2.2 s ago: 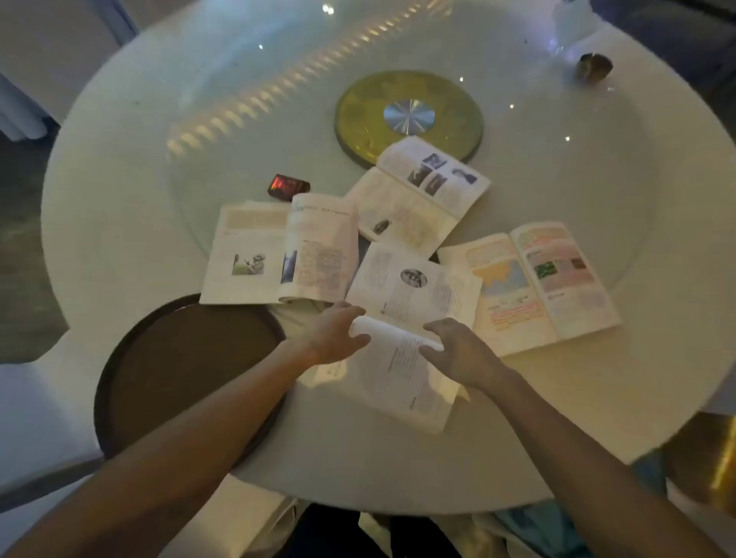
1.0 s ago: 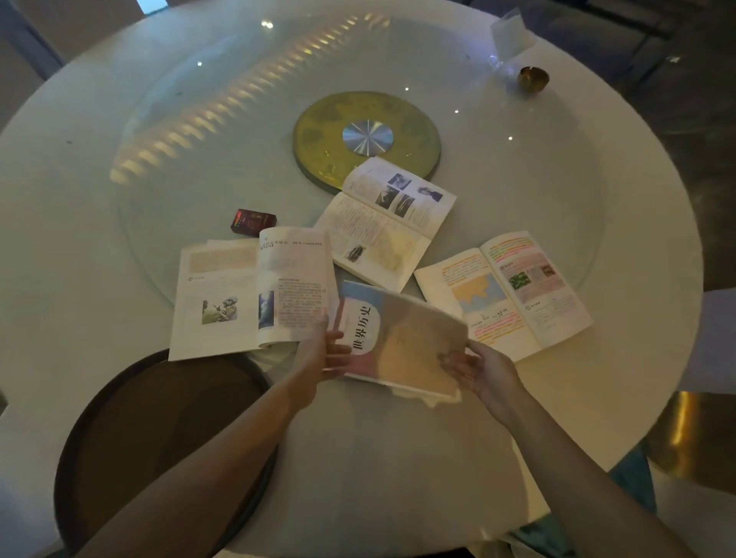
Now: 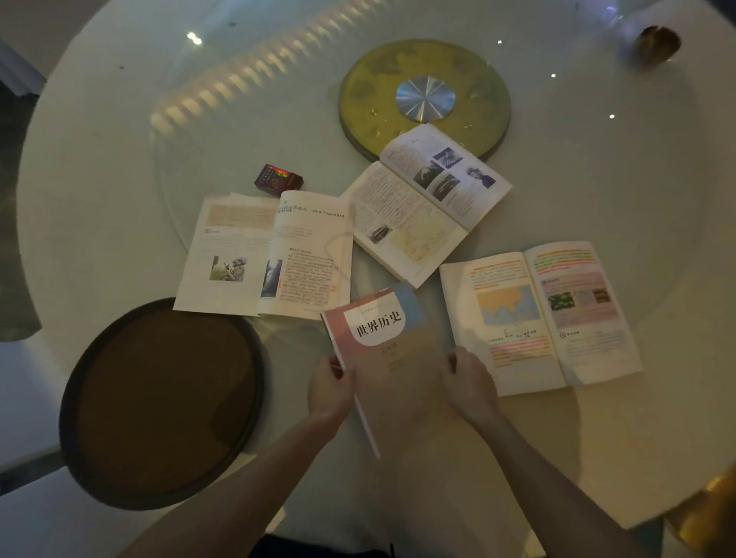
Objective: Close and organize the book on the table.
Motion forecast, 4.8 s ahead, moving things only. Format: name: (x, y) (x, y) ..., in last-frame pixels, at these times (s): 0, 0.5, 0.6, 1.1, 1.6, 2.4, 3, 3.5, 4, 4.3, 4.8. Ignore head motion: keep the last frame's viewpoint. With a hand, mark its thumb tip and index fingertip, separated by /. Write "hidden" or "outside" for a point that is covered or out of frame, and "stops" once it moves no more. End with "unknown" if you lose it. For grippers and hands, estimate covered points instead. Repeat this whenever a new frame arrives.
Chinese History textbook with horses on the cover: (541, 319) (541, 319) (541, 319) (541, 319) (534, 315) (509, 326) (511, 325) (553, 290) (477, 262) (421, 292) (392, 352)
left hand: (351, 363)/(346, 364) (348, 346)/(350, 351) (352, 343)/(354, 340) (476, 342)/(459, 339) (488, 349)/(458, 356) (472, 372)/(486, 385) (520, 382)/(512, 384) (517, 332)/(509, 297) (461, 283)/(457, 267) (415, 309)/(416, 290) (391, 404)/(393, 432)
right hand: (444, 358)/(448, 368) (435, 389)/(437, 391) (440, 387)/(440, 389) (587, 349)/(601, 343) (622, 341)/(631, 342) (551, 349)/(536, 341) (549, 378)/(538, 376) (617, 299)/(610, 282) (550, 299)/(539, 315) (464, 343)/(450, 345) (446, 357)/(440, 333)

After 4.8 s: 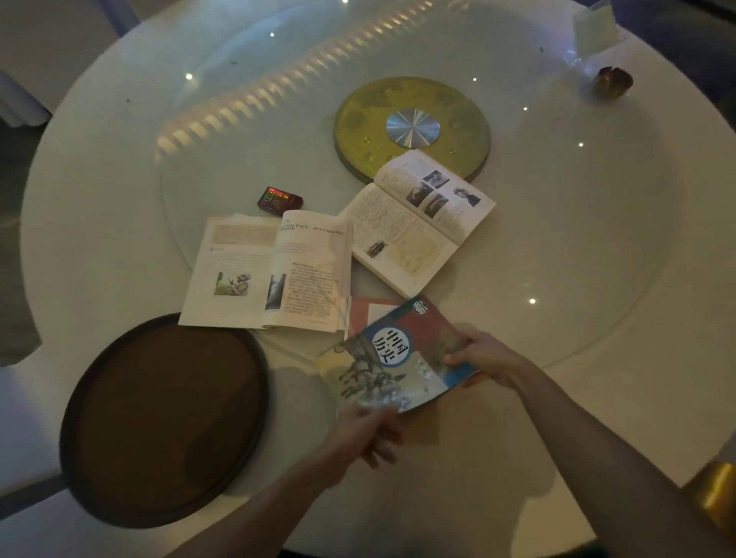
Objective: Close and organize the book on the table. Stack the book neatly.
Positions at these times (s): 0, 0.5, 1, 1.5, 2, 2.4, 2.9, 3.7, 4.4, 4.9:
Chinese History textbook with horses on the cover: (394, 359) (393, 366) (392, 369) (398, 381) stops
World History textbook with a ship on the cover: (268, 272) (268, 272) (268, 272) (268, 272) (268, 275) (258, 268) (235, 268) (320, 279) (399, 331) (413, 392)
left hand: (398, 405)/(400, 434) (354, 358)/(351, 349) (357, 377)/(355, 368) (246, 305)/(232, 299) (209, 293)/(187, 291) (197, 277)/(202, 278) (209, 280)/(214, 282) (245, 274)/(256, 271) (333, 369)/(362, 300) (394, 345)/(393, 335)
right hand: (447, 361)/(440, 339) (432, 316)/(435, 298) (437, 353)/(433, 363) (361, 292)/(375, 283) (317, 264)/(338, 272) (292, 258)/(305, 259) (252, 292)/(247, 292) (391, 237)/(353, 253) (446, 314)/(435, 303) (452, 309)/(435, 318)

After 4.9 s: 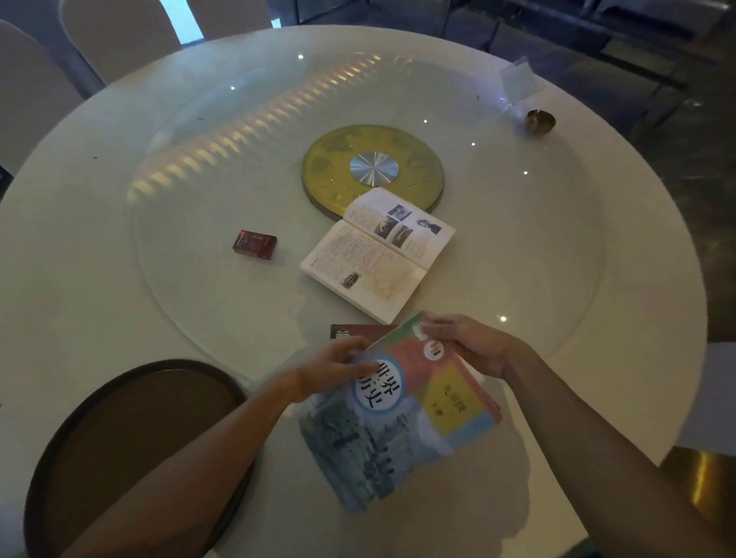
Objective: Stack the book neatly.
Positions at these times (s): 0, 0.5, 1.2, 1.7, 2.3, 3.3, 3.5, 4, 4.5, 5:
World History textbook with a ship on the cover: (397, 412) (381, 393) (378, 401) (377, 406) (373, 418) (367, 438) stops
Chinese History textbook with a golden relief cover: (378, 252) (378, 252) (378, 252) (378, 252) (378, 252) (380, 245) (380, 245) (380, 240) (378, 239) (403, 263)
left hand: (375, 367)/(373, 359) (352, 364)/(349, 367) (342, 391)/(335, 387) (354, 357)/(346, 334) (376, 333)/(380, 324) (350, 264)/(346, 265) (349, 263)/(344, 267) (358, 266)/(354, 267) (345, 237)/(347, 231) (409, 235)/(407, 236)
right hand: (424, 328)/(410, 338) (432, 354)/(420, 354) (409, 380)/(407, 377) (408, 371)/(401, 368) (414, 372)/(410, 371) (440, 225)/(446, 223) (434, 219)/(449, 224) (429, 226)/(432, 239) (420, 253)/(420, 259) (432, 289)/(428, 287)

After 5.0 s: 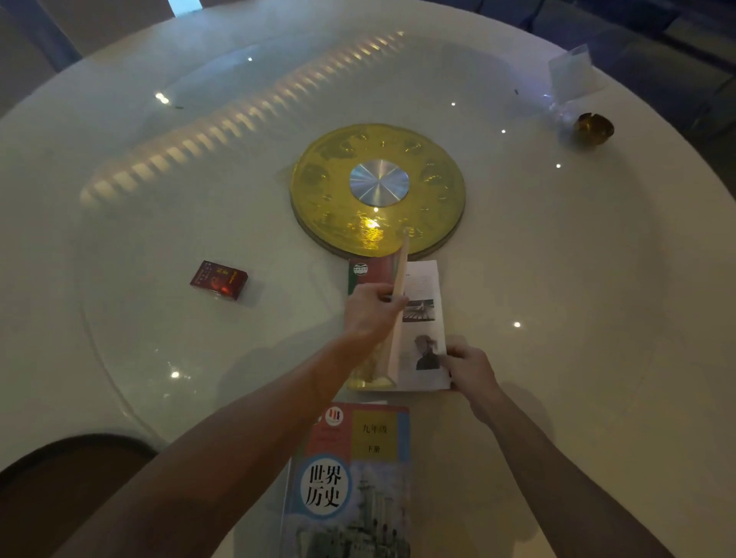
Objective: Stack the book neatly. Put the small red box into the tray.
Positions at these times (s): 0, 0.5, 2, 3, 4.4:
Chinese History textbook with a golden relief cover: (398, 324) (394, 325) (345, 493) (340, 515) (327, 391)
left hand: (407, 295)/(405, 292) (374, 318)/(344, 308) (295, 469)/(302, 448) (291, 501)/(290, 482) (204, 308)/(191, 299)
right hand: (433, 360)/(429, 356) (449, 361)/(425, 353) (393, 494)/(393, 475) (407, 511)/(397, 536) (258, 286)/(253, 271)

